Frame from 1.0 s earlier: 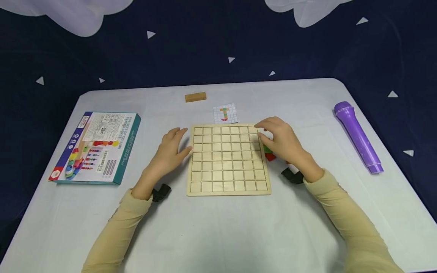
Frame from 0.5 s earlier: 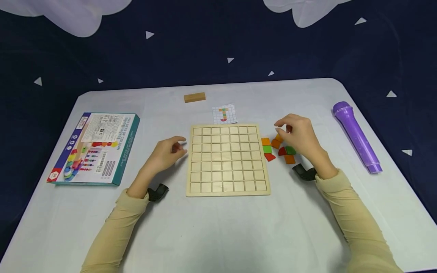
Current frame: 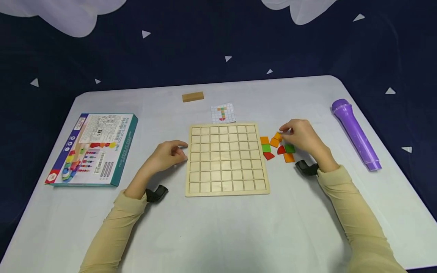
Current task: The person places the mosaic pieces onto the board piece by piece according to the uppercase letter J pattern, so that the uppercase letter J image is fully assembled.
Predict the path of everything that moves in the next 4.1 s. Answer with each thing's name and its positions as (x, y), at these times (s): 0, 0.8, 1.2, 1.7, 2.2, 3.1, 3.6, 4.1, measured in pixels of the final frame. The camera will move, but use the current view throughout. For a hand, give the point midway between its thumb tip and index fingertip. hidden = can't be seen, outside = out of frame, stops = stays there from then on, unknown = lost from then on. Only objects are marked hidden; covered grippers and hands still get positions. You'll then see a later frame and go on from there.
orange square tile: (278, 136) (278, 137) (277, 136) (269, 133) (253, 132) (229, 135) (223, 136) (219, 137)
right hand: (282, 133) (280, 138) (281, 137) (273, 135) (255, 134) (231, 138) (224, 138) (220, 138)

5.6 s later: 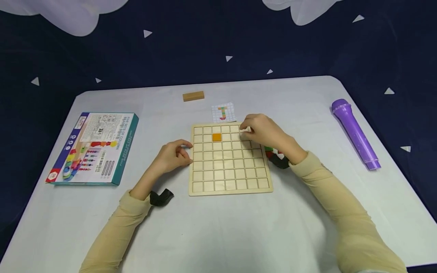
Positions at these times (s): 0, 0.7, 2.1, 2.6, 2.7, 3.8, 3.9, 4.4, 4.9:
green square tile: (268, 149) (268, 149) (269, 146) (269, 146) (269, 146) (256, 137) (254, 136) (241, 134) (233, 135)
right hand: (243, 132) (264, 137) (270, 146) (271, 147) (271, 147) (257, 138) (255, 136) (242, 135) (233, 136)

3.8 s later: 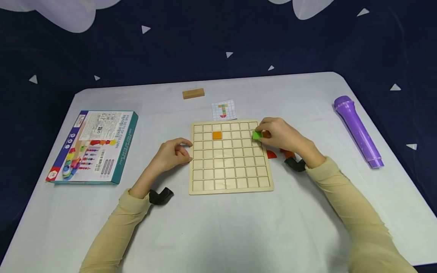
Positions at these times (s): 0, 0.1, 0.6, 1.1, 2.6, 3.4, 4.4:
green square tile: (257, 135) (254, 134) (242, 133) (233, 134) (227, 135) stops
right hand: (258, 136) (256, 135) (242, 133) (234, 134) (231, 133) (258, 129) (267, 133)

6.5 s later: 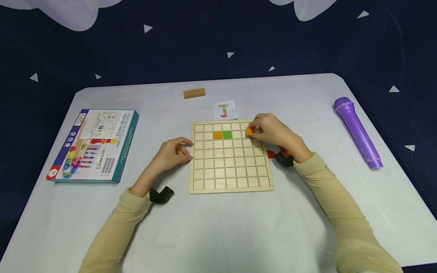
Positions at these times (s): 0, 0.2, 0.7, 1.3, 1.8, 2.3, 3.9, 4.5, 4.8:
orange square tile: (250, 132) (247, 133) (240, 133) stops
right hand: (250, 133) (247, 134) (240, 135) (237, 136) (238, 132) (254, 128) (282, 137) (283, 140) (282, 143)

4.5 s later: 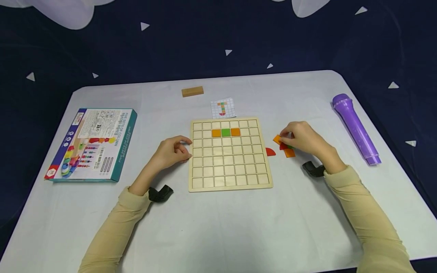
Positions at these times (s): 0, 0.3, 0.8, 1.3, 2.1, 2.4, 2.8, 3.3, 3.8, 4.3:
orange square tile: (278, 140) (278, 139) (274, 139) (271, 137) (255, 136) (247, 137) (239, 139) (230, 140) (227, 140) (226, 140)
right hand: (282, 138) (281, 140) (277, 141) (273, 138) (256, 137) (247, 139) (241, 141) (233, 142) (229, 144) (229, 142)

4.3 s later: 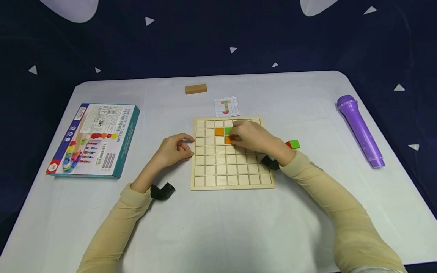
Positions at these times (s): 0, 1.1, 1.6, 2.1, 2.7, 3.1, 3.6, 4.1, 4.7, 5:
green square tile: (294, 144) (294, 144) (294, 144) (295, 143) (295, 143) (288, 138) (270, 141) (254, 143) (237, 147) (233, 148)
right hand: (232, 141) (278, 138) (292, 140) (296, 144) (297, 145) (291, 140) (271, 142) (255, 145) (239, 148) (236, 150)

